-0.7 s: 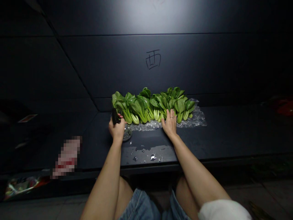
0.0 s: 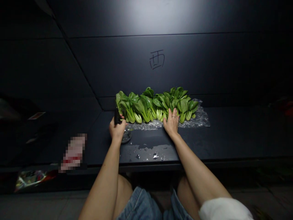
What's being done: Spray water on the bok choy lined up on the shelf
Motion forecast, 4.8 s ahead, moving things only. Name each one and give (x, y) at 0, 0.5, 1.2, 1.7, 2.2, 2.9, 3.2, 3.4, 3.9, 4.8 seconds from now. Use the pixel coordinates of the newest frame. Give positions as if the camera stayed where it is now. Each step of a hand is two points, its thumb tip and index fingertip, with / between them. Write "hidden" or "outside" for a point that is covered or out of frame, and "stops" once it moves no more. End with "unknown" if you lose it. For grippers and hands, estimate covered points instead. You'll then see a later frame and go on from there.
clear spray bottle with black trigger head: (122, 128) (120, 128) (119, 127) (120, 128) (128, 128) (133, 127) (135, 127) (137, 126) (140, 124) (143, 125)
left hand: (125, 119)/(123, 115) (121, 119)/(119, 114) (119, 118)/(117, 114) (121, 119)/(120, 114) (130, 119)/(129, 114) (135, 120)/(135, 115) (137, 119)/(137, 115) (139, 119)/(139, 114) (143, 117)/(142, 112) (146, 118)/(146, 113)

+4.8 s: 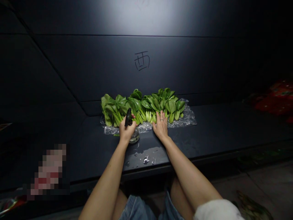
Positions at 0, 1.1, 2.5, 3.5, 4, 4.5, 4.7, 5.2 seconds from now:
clear spray bottle with black trigger head: (132, 129) (134, 130) (138, 131) (141, 128) (143, 128) (145, 129) stops
left hand: (134, 122)/(134, 116) (136, 124)/(137, 119) (141, 126)/(143, 121) (145, 121)/(145, 117) (148, 121)/(147, 116) (149, 123)/(148, 118) (148, 124)/(148, 120) (149, 125)/(149, 121)
right hand: (155, 122)/(157, 112) (156, 122)/(158, 112) (160, 119)/(163, 111) (163, 120)/(167, 111) (163, 119)/(166, 110) (165, 119)/(169, 110) stops

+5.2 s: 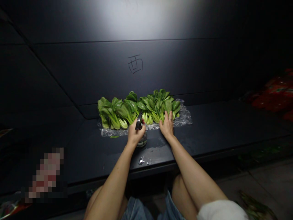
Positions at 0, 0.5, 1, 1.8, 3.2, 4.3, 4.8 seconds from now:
clear spray bottle with black trigger head: (141, 132) (142, 132) (144, 130) (146, 128) (152, 128) (139, 132) (135, 132)
left hand: (144, 126)/(144, 122) (145, 126)/(146, 122) (147, 124)/(147, 120) (149, 122)/(149, 117) (156, 121)/(156, 119) (142, 126)/(143, 121) (137, 126)/(137, 122)
right hand: (162, 121)/(166, 111) (161, 120)/(166, 111) (162, 120)/(167, 111) (166, 116)/(169, 111) (172, 116)/(172, 111) (170, 116)/(172, 110) (165, 117)/(167, 111)

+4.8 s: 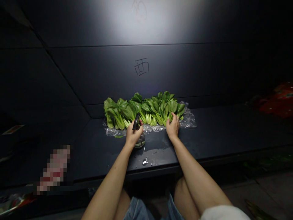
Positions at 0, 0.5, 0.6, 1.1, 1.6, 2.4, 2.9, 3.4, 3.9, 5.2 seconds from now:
clear spray bottle with black trigger head: (139, 133) (137, 131) (136, 130) (136, 131) (133, 131) (129, 132) (128, 132) hidden hidden (116, 136)
left hand: (141, 127)/(142, 123) (139, 125)/(139, 119) (138, 124)/(138, 119) (140, 125)/(138, 118) (135, 126)/(134, 120) (131, 124)/(130, 119) (129, 124)/(127, 119) unknown
right hand: (169, 119)/(171, 113) (166, 120)/(168, 113) (166, 120)/(167, 113) (165, 121)/(166, 114) (163, 121)/(164, 113) (160, 122)/(161, 114) stops

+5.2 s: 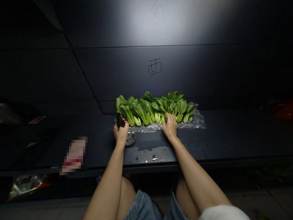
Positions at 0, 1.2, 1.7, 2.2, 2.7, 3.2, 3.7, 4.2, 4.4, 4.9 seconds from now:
clear spray bottle with black trigger head: (127, 131) (129, 133) (135, 133) (137, 133) (141, 131) (144, 129) (148, 127) (149, 129) stops
left hand: (126, 122)/(125, 120) (131, 123)/(131, 120) (138, 125)/(138, 121) (140, 126)/(140, 121) unknown

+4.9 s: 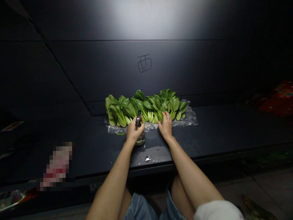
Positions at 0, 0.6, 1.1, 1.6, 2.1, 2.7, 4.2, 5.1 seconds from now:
clear spray bottle with black trigger head: (140, 130) (140, 130) (140, 130) (142, 131) (145, 129) (149, 126) (160, 126) (154, 128)
left hand: (142, 124)/(142, 119) (142, 124)/(142, 119) (143, 124)/(143, 120) (145, 125)/(146, 121) (148, 124)/(148, 120) (152, 121)/(153, 116) (165, 121)/(165, 118) (158, 123)/(158, 120)
right hand: (160, 121)/(162, 112) (163, 121)/(164, 113) (164, 121)/(164, 114) (163, 120)/(164, 114) (167, 119)/(167, 112) (171, 118)/(171, 111) (176, 119)/(178, 112) (175, 118)/(177, 111)

